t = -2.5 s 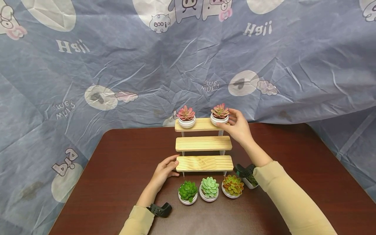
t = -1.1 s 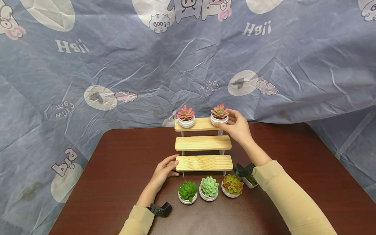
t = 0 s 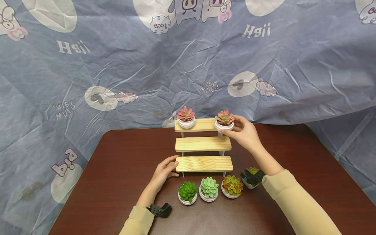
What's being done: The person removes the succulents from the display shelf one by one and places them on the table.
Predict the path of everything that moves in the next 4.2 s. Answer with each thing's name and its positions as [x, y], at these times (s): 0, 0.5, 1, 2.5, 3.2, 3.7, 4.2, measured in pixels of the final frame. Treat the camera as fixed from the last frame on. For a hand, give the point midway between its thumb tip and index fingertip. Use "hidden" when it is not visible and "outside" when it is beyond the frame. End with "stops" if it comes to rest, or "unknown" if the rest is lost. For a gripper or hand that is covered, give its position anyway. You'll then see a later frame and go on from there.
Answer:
pink-green succulent in round white pot: [224, 121] [230, 125] [237, 128] [246, 140] [248, 145] [251, 148] [253, 150]
right hand: [231, 123] [235, 127] [242, 130] [252, 142] [255, 147] [258, 150] [260, 152]

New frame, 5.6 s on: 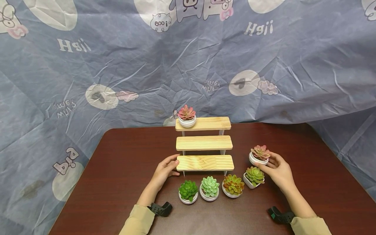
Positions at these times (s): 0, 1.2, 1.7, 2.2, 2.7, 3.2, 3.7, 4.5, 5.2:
right hand: [267, 158] [269, 162] [269, 163] [268, 163] [268, 162] [268, 158] [267, 153] [257, 143] [243, 136]

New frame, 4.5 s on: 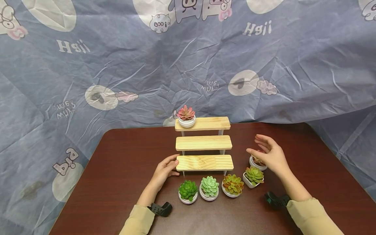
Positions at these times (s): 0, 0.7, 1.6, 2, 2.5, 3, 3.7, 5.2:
right hand: [257, 143] [242, 136] [226, 127] [219, 125] [212, 123] [206, 121] [197, 119] [194, 118]

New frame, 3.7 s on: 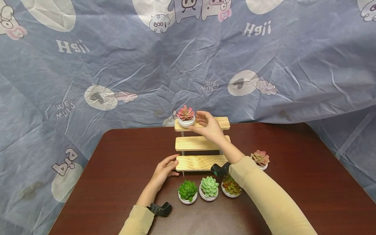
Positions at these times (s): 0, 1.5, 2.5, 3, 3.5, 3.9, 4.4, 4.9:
pink succulent in round white pot: [186, 117] [188, 117] [199, 123] [206, 132] [211, 140] [217, 148] [222, 158] [228, 165]
right hand: [197, 119] [194, 119] [206, 126] [213, 134] [219, 143] [224, 151] [229, 160] [235, 168]

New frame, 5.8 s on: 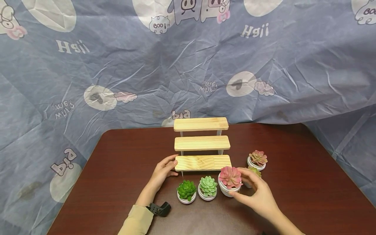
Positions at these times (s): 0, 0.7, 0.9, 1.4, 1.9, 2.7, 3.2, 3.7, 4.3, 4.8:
pink succulent in round white pot: [230, 179] [227, 190] [227, 192] [224, 199] [222, 205] [221, 208] stops
right hand: [237, 182] [234, 193] [233, 195] [232, 202] [228, 208] [228, 211] stops

